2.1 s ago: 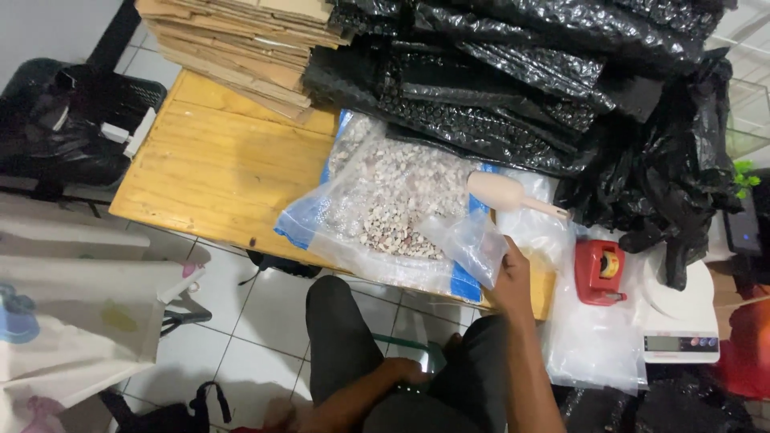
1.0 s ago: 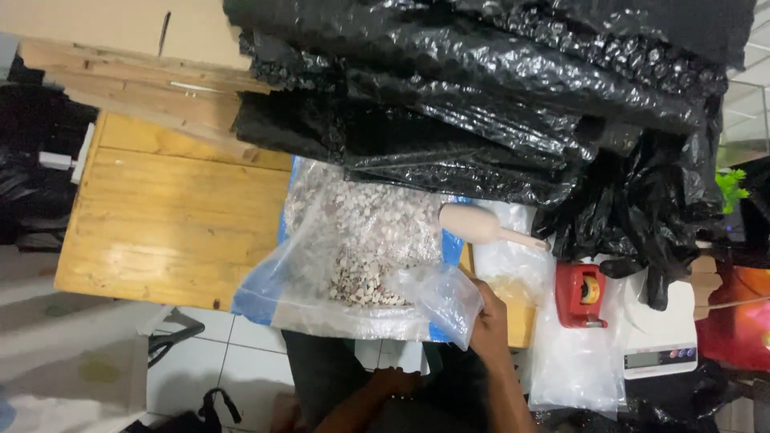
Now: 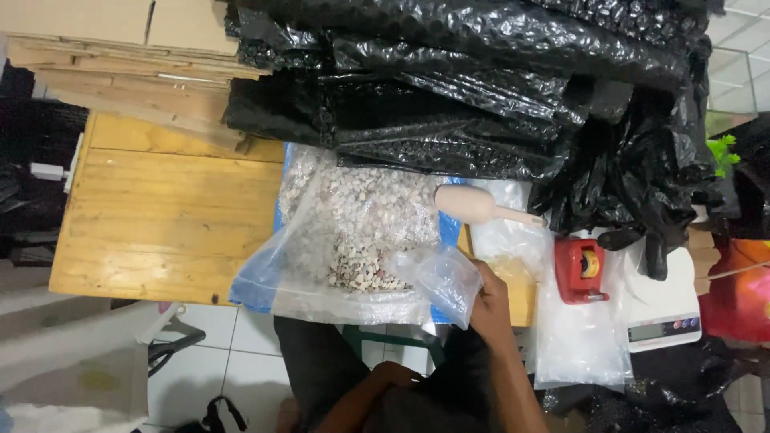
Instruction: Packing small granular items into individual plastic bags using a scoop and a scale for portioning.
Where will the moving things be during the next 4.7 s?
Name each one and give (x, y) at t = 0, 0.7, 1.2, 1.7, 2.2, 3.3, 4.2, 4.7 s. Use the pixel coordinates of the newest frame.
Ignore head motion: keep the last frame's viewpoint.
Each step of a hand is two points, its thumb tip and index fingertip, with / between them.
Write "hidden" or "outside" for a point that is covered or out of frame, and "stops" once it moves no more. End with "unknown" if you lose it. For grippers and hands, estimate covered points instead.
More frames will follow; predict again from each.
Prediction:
small clear plastic bag: (444, 279) (437, 286) (433, 290) (434, 321) (449, 334) (440, 340) (448, 332) (447, 336)
left hand: (440, 414)/(423, 402) (415, 363)/(409, 341) (406, 352)/(412, 332) (395, 330)/(372, 280) (393, 345)/(388, 311) (385, 343)/(399, 306) (400, 356)/(396, 298) (399, 354)/(394, 296)
right hand: (465, 273)/(455, 272) (457, 287)/(455, 271) (460, 284)/(455, 275) (479, 313)/(473, 306) (513, 327)/(510, 321) (471, 324)/(470, 316) (504, 302)/(489, 298) (478, 318)/(480, 301)

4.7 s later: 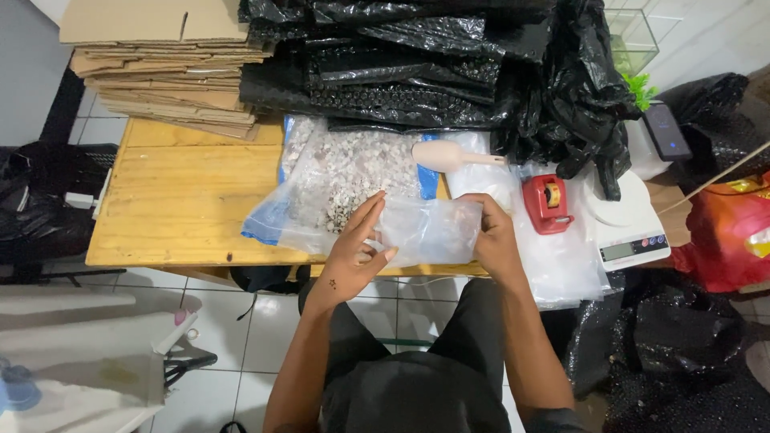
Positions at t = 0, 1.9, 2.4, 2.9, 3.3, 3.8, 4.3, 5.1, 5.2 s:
small clear plastic bag: (431, 231) (437, 240) (438, 241) (431, 241) (399, 222) (433, 223) (434, 225) (438, 172) (441, 168)
right hand: (455, 213)/(456, 201) (468, 221)/(465, 213) (467, 224)/(464, 215) (462, 222)/(458, 213) (435, 215)/(423, 205) (451, 208)/(438, 209) (467, 204)/(448, 208) (471, 181)/(467, 180) (468, 181)/(468, 180)

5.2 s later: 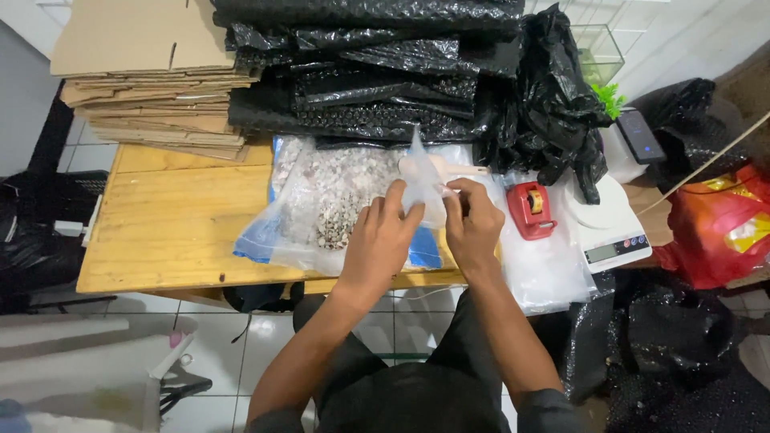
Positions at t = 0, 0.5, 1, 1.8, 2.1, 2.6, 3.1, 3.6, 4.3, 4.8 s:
small clear plastic bag: (422, 176) (403, 176) (338, 155) (320, 146) (318, 142) (318, 143) (313, 143) (317, 145) (317, 142) (302, 135)
pale pink plastic scoop: (444, 168) (444, 168) (422, 165) (370, 208) (374, 220) (345, 213) (343, 208) (351, 201) (349, 211) (362, 219)
left hand: (406, 214)/(416, 212) (383, 206)/(395, 192) (352, 205)/(331, 153) (304, 186)/(304, 152) (306, 184)/(305, 147) (307, 182)/(309, 145) (306, 187)/(299, 143) (313, 188)/(307, 145) (329, 184)/(290, 125) (295, 163)/(290, 127)
right hand: (449, 187)/(449, 186) (428, 196)/(429, 177) (450, 181)/(448, 156) (415, 234)/(397, 211) (406, 236)/(400, 214) (364, 223)/(366, 208) (369, 215)/(367, 208) (375, 211)/(375, 198) (376, 221)/(371, 205) (391, 226)/(382, 211)

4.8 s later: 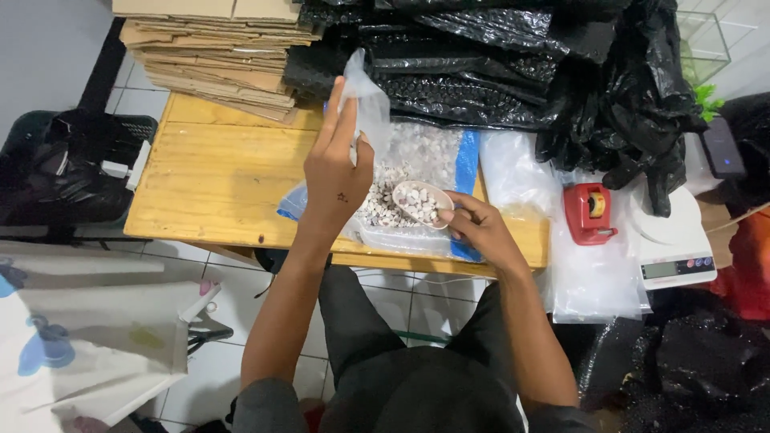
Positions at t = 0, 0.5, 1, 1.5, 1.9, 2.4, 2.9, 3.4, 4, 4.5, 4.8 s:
small clear plastic bag: (367, 106) (393, 120) (407, 142) (428, 158) (422, 166) (423, 150) (415, 146) (417, 135) (420, 137) (406, 136) (407, 144)
pale pink plastic scoop: (423, 204) (446, 181) (457, 162) (434, 142) (430, 141) (460, 215) (425, 216) (415, 211) (409, 212) (413, 212) (426, 216)
left hand: (355, 134)/(356, 96) (400, 160)/(413, 135) (437, 189)/(458, 148) (417, 146)/(431, 113) (407, 141)/(417, 110) (411, 145)/(413, 107) (409, 156)/(410, 111) (412, 158)/(420, 132) (408, 135)/(420, 105) (392, 123)/(410, 99) (407, 137)/(408, 117)
right hand: (443, 213)/(434, 195) (468, 193)/(462, 173) (460, 169)/(474, 143) (449, 148)/(457, 139) (455, 155)/(463, 144) (492, 221)/(496, 210) (445, 225)/(450, 217) (439, 220)/(433, 204) (426, 217)/(422, 206) (438, 214)/(425, 206) (451, 213)/(440, 208)

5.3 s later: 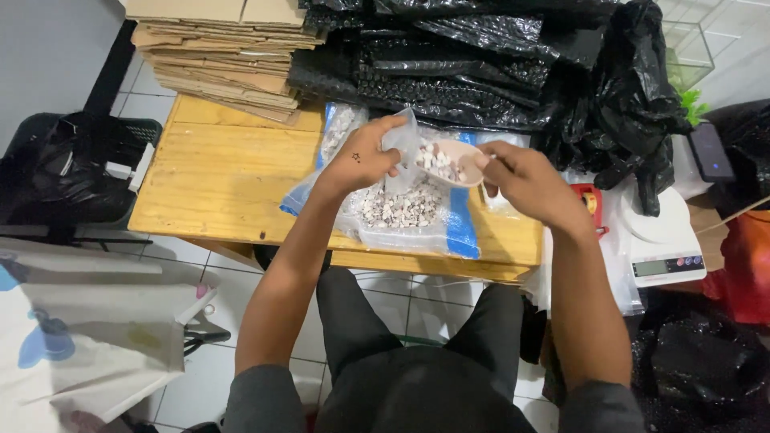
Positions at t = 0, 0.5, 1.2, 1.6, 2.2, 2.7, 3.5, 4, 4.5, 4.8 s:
small clear plastic bag: (403, 150) (415, 171) (410, 158) (407, 158) (405, 142) (456, 154) (526, 197) (518, 193) stops
pale pink plastic scoop: (451, 164) (429, 148) (418, 138) (445, 131) (404, 206) (418, 205) stops
white digital kitchen scale: (661, 236) (661, 236) (661, 236) (661, 236) (661, 236) (661, 236) (661, 236) (642, 230) (617, 233) (628, 233)
left hand: (396, 155)/(411, 121) (401, 165)/(413, 123) (407, 156)/(409, 116) (392, 147)/(398, 109) (377, 139)/(405, 102) (428, 145)/(466, 116) (499, 182)/(537, 175) (484, 178)/(526, 170) (484, 180)/(524, 169) (491, 181)/(524, 170)
right hand: (483, 164)/(467, 160) (449, 142)/(453, 135) (445, 149)/(443, 134) (476, 134)/(481, 125) (420, 218)/(420, 193) (474, 156)/(483, 129) (702, 201)/(708, 192) (657, 213)/(672, 217) (650, 219)/(661, 229) (657, 228)/(674, 234)

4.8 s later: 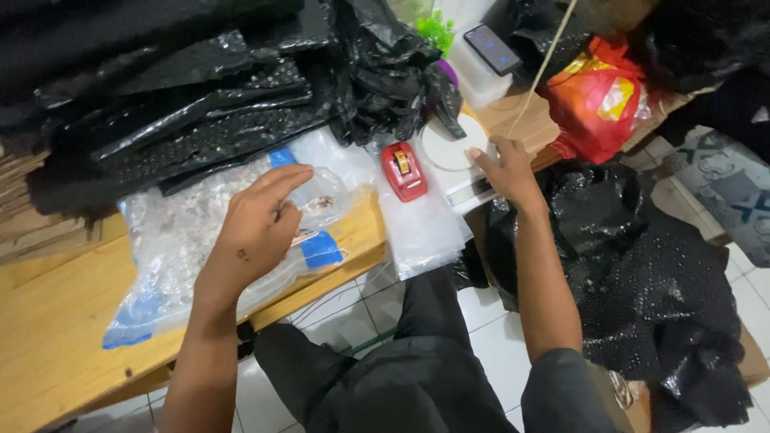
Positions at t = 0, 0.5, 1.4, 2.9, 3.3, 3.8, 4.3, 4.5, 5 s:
small clear plastic bag: (318, 197) (335, 195) (351, 201) (393, 190) (376, 190) (377, 191) (357, 196) (347, 198) (336, 204)
bunch of crumpled black plastic bags: (385, 75) (385, 75) (385, 75) (389, 74) (390, 72) (389, 70) (374, 57) (355, 56) (355, 56)
left hand: (280, 205)/(310, 174) (297, 202)/(324, 170) (315, 210)/(342, 177) (360, 193)/(393, 160) (339, 196)/(374, 164) (345, 196)/(376, 168) (329, 203)/(357, 175) (322, 206)/(347, 178) (313, 214)/(334, 180)
right hand: (472, 147)/(493, 141) (495, 190)/(492, 178) (496, 194)/(491, 184) (454, 135)/(451, 127) (463, 108)/(463, 90) (469, 91)/(479, 74) (422, 35)/(440, 50) (365, 52)/(400, 6) (342, 75)/(332, 32)

